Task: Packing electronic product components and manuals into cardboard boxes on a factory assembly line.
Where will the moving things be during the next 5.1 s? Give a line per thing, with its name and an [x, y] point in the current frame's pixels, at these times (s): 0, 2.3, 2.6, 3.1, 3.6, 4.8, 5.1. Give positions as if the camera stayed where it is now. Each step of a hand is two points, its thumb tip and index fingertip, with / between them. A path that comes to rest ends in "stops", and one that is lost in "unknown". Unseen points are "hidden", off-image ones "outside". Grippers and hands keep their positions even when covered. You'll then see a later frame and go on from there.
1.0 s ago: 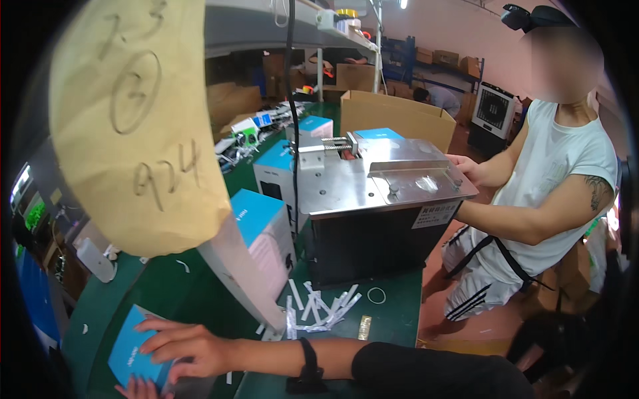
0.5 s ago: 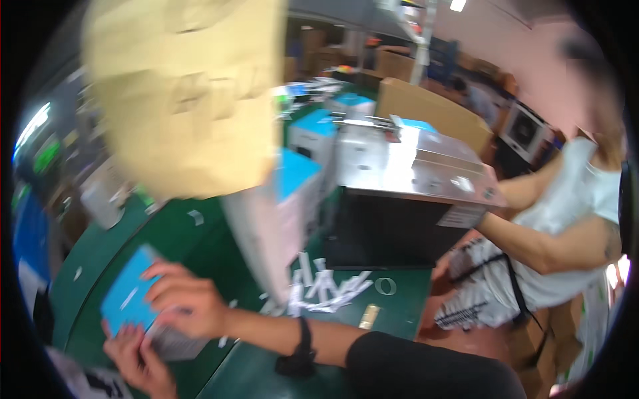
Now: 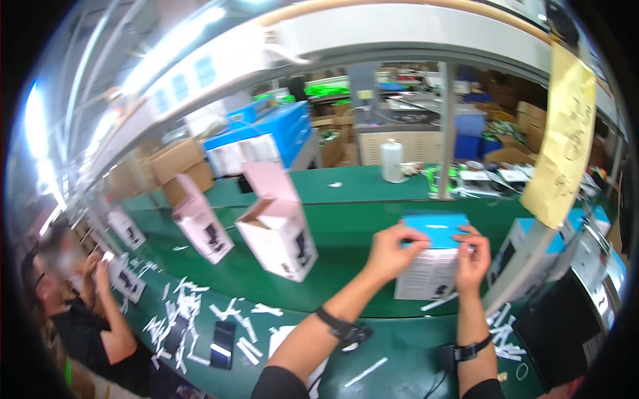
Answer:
white microphone box with blue lid: [430, 255] [488, 259] stops
left hand: [424, 244]/[422, 241] [375, 360]/[376, 315] [370, 361]/[372, 320] [348, 364]/[347, 329] unknown
right hand: [460, 244]/[463, 241] [293, 353]/[301, 342] [313, 349]/[313, 311] [294, 358]/[306, 312] [304, 370]/[303, 337] [387, 286]/[389, 275] [401, 271]/[406, 249]

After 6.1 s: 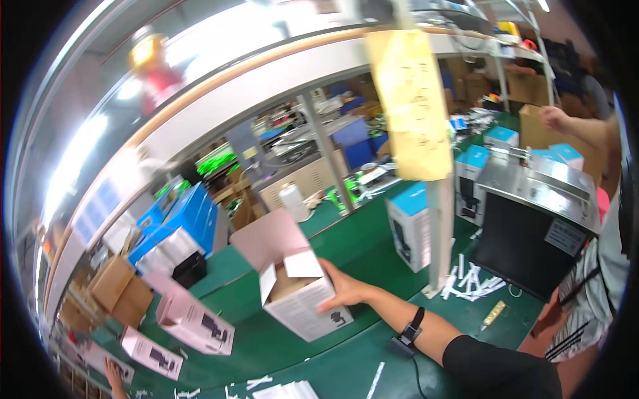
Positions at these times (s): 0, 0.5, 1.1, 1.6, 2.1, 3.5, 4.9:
white microphone box with blue lid: [306, 299] [333, 286] [342, 279] [348, 279] [349, 287] [356, 263] [425, 236]
white instruction manual: [286, 370] [264, 297] [277, 245] hidden hidden hidden hidden
left hand: outside [258, 295]/[248, 284] [278, 255]/[265, 230] [319, 273]/[311, 257] [325, 258]/[298, 243] [321, 278]/[314, 273] [332, 367]/[334, 359]
right hand: [319, 313]/[313, 259] [323, 269]/[332, 229] [340, 244]/[349, 226] [339, 261]/[332, 254] [357, 232]/[364, 204] [348, 268]/[352, 258] [392, 257]/[390, 253]

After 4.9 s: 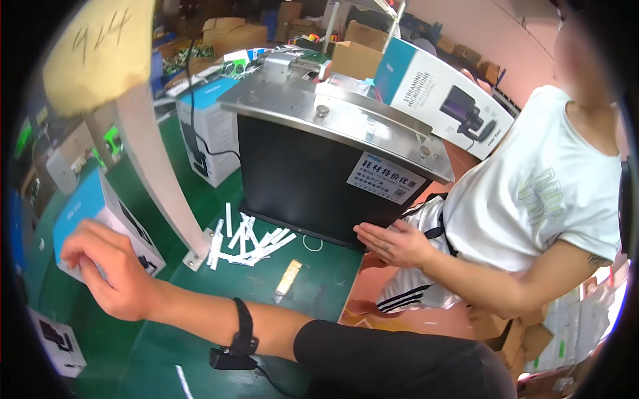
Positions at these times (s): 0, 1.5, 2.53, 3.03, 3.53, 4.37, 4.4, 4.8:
left hand: outside outside [279, 389]/[276, 394] [281, 394]/[279, 398] [288, 392]/[282, 395] outside/[283, 392] outside/[286, 394] [283, 395]/[281, 392]
right hand: [87, 258]/[76, 259] [111, 224]/[112, 221] [86, 335]/[75, 339] [216, 365]/[211, 361] [360, 230]/[393, 213] [357, 224]/[385, 208] [358, 224]/[385, 207] [357, 218]/[383, 201]

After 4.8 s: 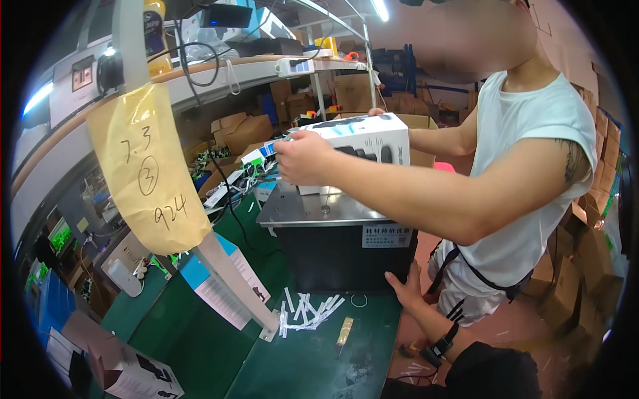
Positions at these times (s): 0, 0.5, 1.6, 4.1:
white microphone box with blue lid: [137, 372] hidden hidden [149, 347]
right hand: [386, 274]/[403, 253] [371, 288]/[402, 263] [374, 285]/[404, 255] [168, 355]/[166, 310]

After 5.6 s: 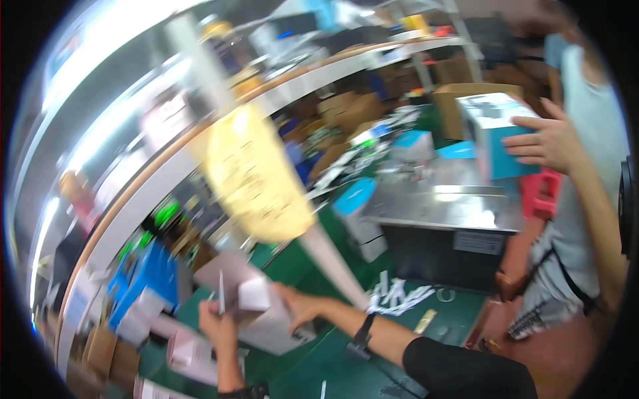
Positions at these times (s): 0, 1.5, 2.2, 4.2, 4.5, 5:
white microphone box with blue lid: [268, 316] [273, 330] [281, 310] [303, 295] [310, 287] [310, 287]
white microphone box with blue lid: [194, 355] [194, 355] [194, 355] [194, 355] [194, 355] [233, 331]
left hand: [226, 309]/[218, 308] [243, 330]/[243, 323] [268, 320]/[250, 309] [296, 378]/[273, 365] outside outside
right hand: [290, 333]/[274, 283] [259, 312]/[253, 304] [281, 312]/[277, 292] [311, 266]/[310, 265] [291, 335]/[285, 332] [234, 348]/[238, 300]

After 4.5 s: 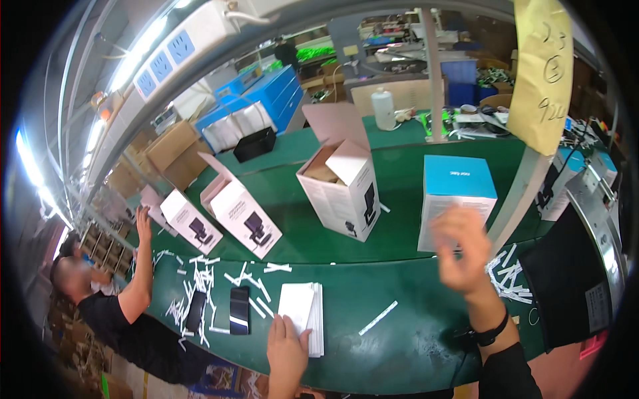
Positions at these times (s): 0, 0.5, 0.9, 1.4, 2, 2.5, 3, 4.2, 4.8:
white microphone box with blue lid: [341, 191] [346, 185] [361, 193] [360, 189] [359, 184] [378, 196] [387, 199] [413, 200] [421, 198]
white instruction manual: [296, 313] [301, 318] [260, 214] [299, 172] [339, 133] [324, 152] [355, 168] hidden hidden
left hand: [308, 332]/[284, 317] [306, 330]/[305, 324] [259, 221]/[246, 213] unknown
right hand: [437, 239]/[438, 232] [336, 202]/[378, 158] [351, 202]/[386, 166] [350, 212]/[389, 166] [355, 191]/[374, 163] [385, 195]/[392, 180] [400, 194]/[405, 182] [421, 213]/[433, 182] [459, 165]/[458, 146]

